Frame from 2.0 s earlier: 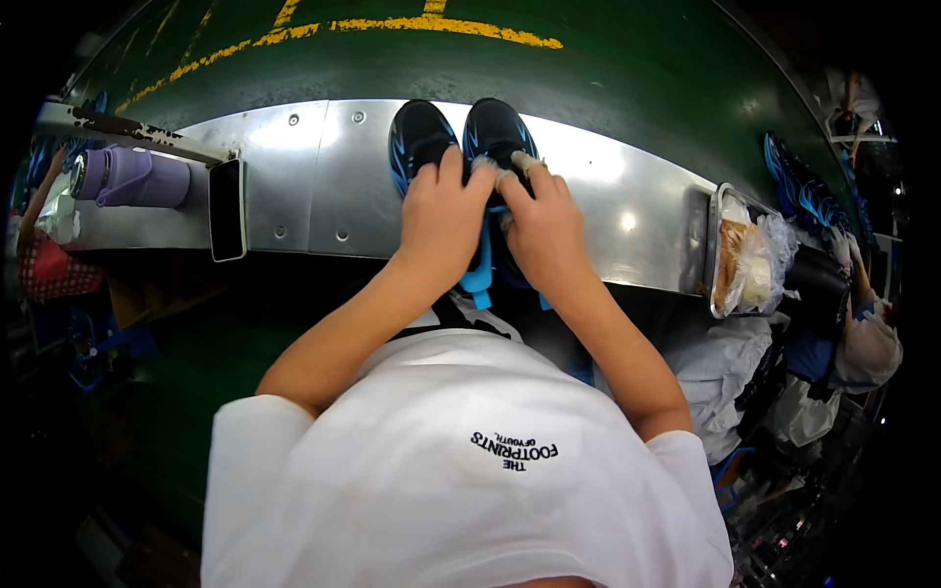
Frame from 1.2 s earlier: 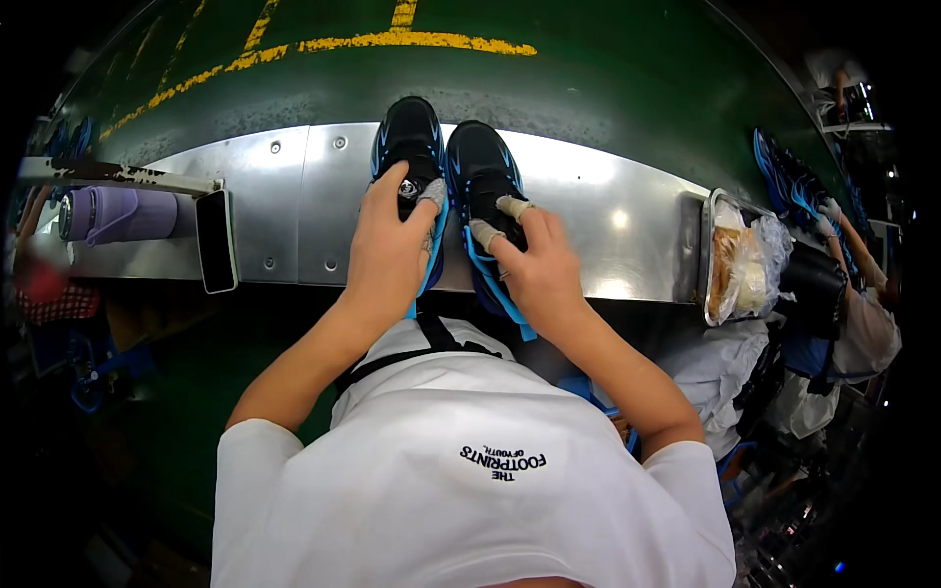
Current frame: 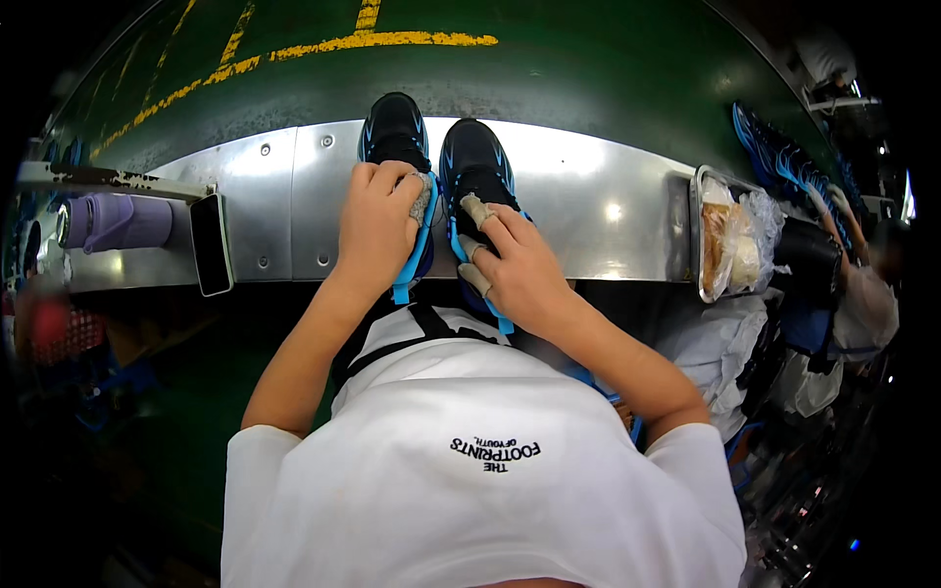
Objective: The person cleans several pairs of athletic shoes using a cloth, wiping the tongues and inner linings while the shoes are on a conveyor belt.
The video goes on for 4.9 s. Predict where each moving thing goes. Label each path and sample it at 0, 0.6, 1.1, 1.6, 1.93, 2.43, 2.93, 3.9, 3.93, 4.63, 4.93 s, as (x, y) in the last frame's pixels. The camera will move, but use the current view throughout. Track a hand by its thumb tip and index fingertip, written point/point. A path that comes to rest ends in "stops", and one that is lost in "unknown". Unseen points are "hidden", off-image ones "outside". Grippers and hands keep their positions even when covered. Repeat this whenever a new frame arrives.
black and blue sneaker: (481, 215) (474, 226) (473, 225) (463, 218) stops
left hand: (406, 208)/(419, 182) (406, 204)/(417, 180) (409, 198)/(416, 176) (414, 189)/(415, 159) (414, 194)/(423, 159) (415, 195)/(421, 156) (417, 193)/(421, 155) (458, 268)/(477, 256) (458, 269)/(477, 257) (468, 267)/(484, 261) (466, 268)/(484, 266)
right hand: (470, 268)/(473, 243) (496, 264)/(472, 235) (482, 266)/(470, 230) (470, 260)/(464, 231) (462, 244)/(462, 214) (466, 243)/(456, 211) (458, 245)/(465, 223) (460, 252)/(447, 215) (463, 249)/(450, 212) (480, 242)/(468, 207) (474, 253)/(462, 216)

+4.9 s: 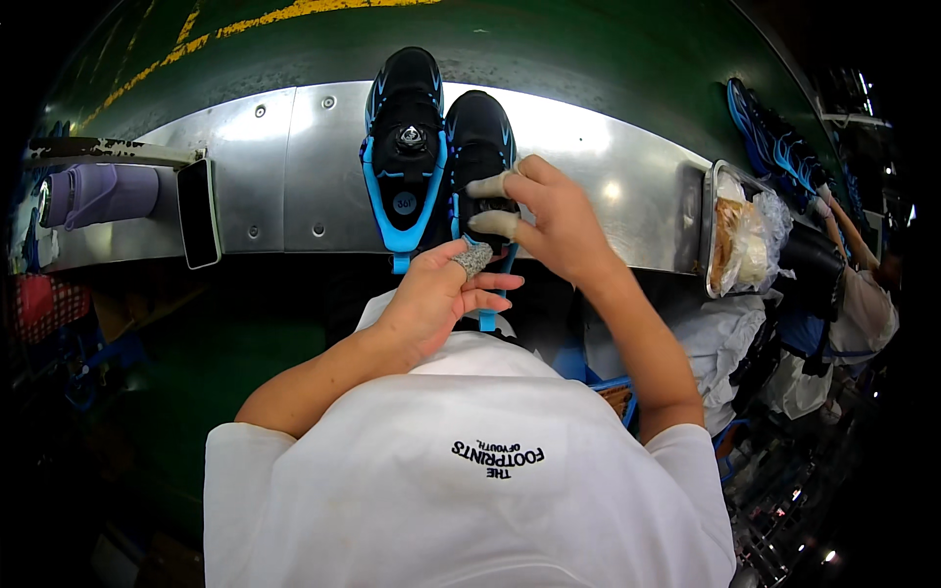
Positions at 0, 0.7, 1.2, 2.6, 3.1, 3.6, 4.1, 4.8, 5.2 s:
black and blue sneaker: (404, 148) (404, 148) (406, 147) (413, 152) (420, 157) stops
black and blue sneaker: (482, 197) (482, 197) (482, 197) (503, 170) stops
left hand: (478, 250)/(496, 247) (476, 249)/(495, 245) (427, 147)/(428, 119) (420, 173)/(431, 126) (426, 180)/(449, 132) (434, 177)/(440, 133) (421, 177)/(447, 151) (499, 210)/(516, 210) (491, 214)/(510, 214)
right hand: (489, 234)/(476, 192) (480, 228)/(477, 194) (506, 253)/(517, 189) (523, 213)/(540, 156) (522, 216)/(540, 151) (523, 215)/(540, 148) (518, 213)/(539, 145) (515, 190)/(503, 152) (498, 184)/(490, 156)

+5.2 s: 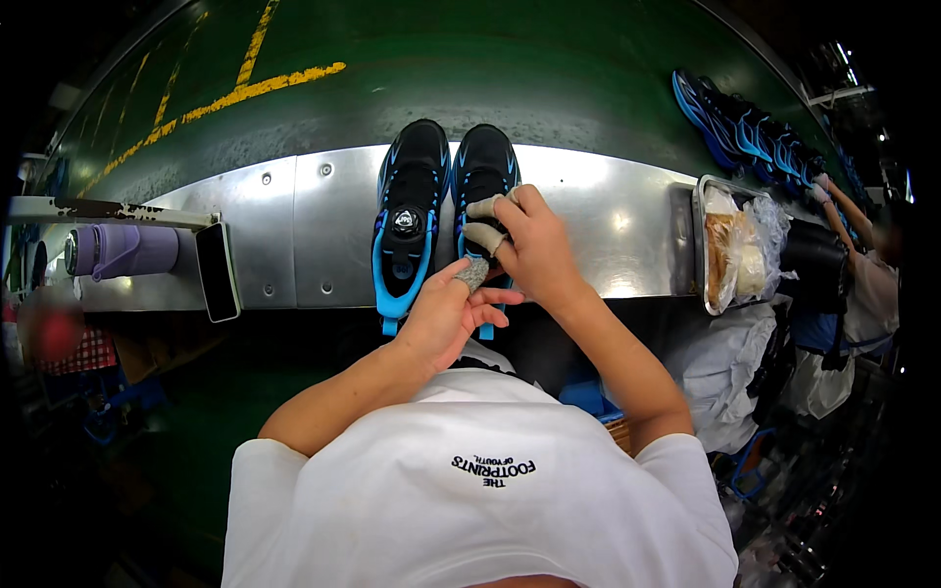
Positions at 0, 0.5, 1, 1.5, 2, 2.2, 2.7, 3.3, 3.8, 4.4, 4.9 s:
black and blue sneaker: (409, 219) (409, 219) (409, 219) (409, 219) (409, 219) (409, 219) (409, 219) (409, 219) (419, 212) (349, 68) (332, 63)
black and blue sneaker: (485, 220) (488, 222) (493, 220) (495, 221) (500, 217) (497, 215) (492, 213) (489, 214) (489, 219) (406, 59) (387, 53)
left hand: (476, 264)/(496, 262) (475, 234)/(467, 211) (477, 239)/(461, 207) (470, 251)/(471, 218) (473, 289)/(483, 273) (479, 272)/(495, 259) (482, 274)/(500, 252) (485, 274)/(501, 249) (450, 330)/(474, 278) (402, 88)/(392, 61) (483, 232)/(497, 202)
right hand: (481, 235)/(471, 210) (471, 259)/(486, 178) (472, 256)/(486, 177) (478, 256)/(490, 178) (491, 251)/(488, 208) (489, 239)/(500, 201) (497, 237)/(493, 203) (496, 229)/(492, 201) (519, 199)/(510, 184) (593, 221)/(582, 214) (710, 143)/(722, 126)

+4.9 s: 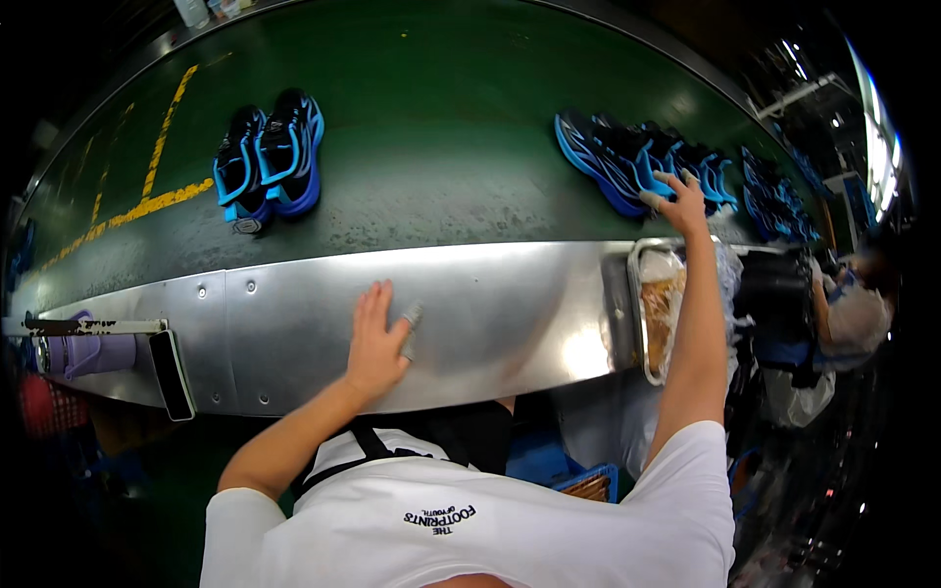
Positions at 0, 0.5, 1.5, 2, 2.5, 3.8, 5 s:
black and blue sneaker: (603, 162) (529, 165) (364, 333) (373, 337) (382, 343) stops
black and blue sneaker: (641, 162) (573, 183) (436, 348) (445, 344) (447, 353) (470, 371) (464, 372)
left hand: (398, 340)/(407, 309) (418, 340)/(417, 303) (370, 325)/(379, 303) (391, 373)/(400, 363) (396, 374)/(403, 351) (395, 348)/(400, 325) (401, 348)/(405, 320)
right hand: (642, 199)/(655, 175) (540, 179)/(559, 190) (461, 338)/(444, 299) (447, 378)/(445, 345) (459, 379)/(445, 354) (467, 374)/(457, 361) (462, 391)/(447, 368)

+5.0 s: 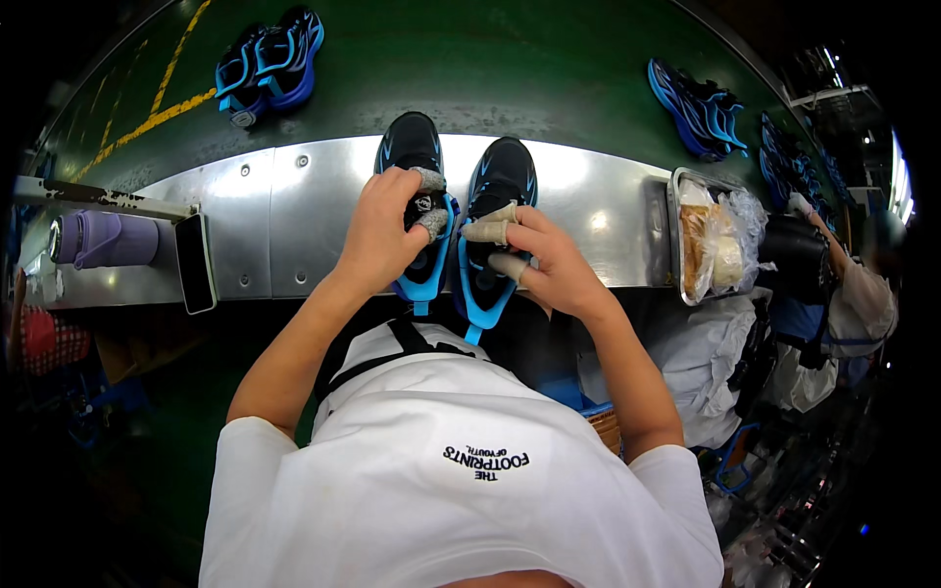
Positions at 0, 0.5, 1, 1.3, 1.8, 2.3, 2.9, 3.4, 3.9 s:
right hand: (488, 266)/(475, 237) (490, 264)/(479, 229) (494, 250)/(482, 207) (504, 244)/(487, 207) (491, 265)/(480, 226) (497, 252)/(491, 201) (509, 261)/(489, 228) (499, 266)/(485, 223) (499, 269)/(493, 226)

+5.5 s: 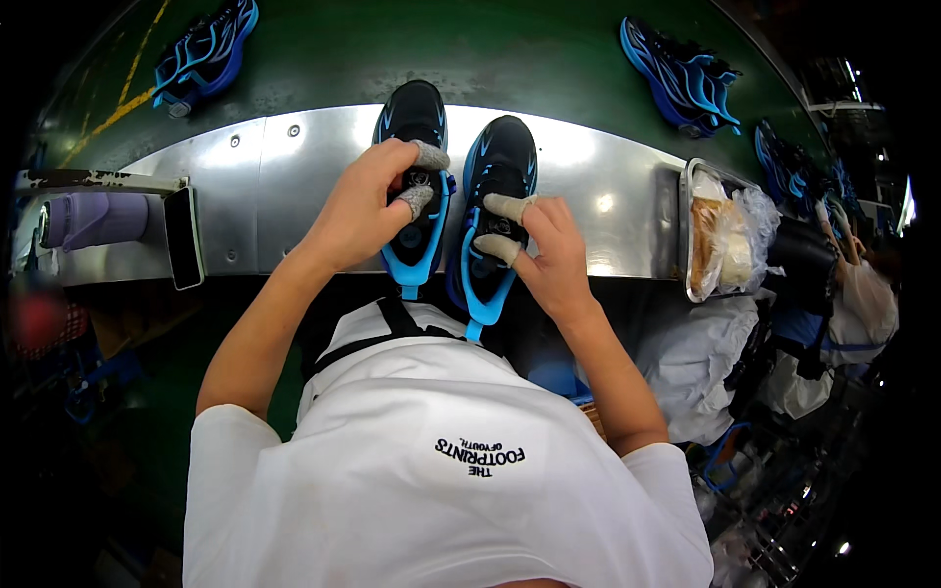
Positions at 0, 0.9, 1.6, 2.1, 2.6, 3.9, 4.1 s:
left hand: (427, 202)/(433, 166) (407, 201)/(426, 164) (419, 194)/(429, 157) (421, 196)/(428, 158) (422, 196)/(434, 153) (401, 205)/(402, 178) (404, 203)/(400, 178)
right hand: (494, 245)/(492, 193) (505, 248)/(484, 212) (490, 248)/(490, 200) (494, 252)/(489, 206) (493, 249)/(495, 200) (415, 219)/(420, 145) (429, 215)/(423, 148)

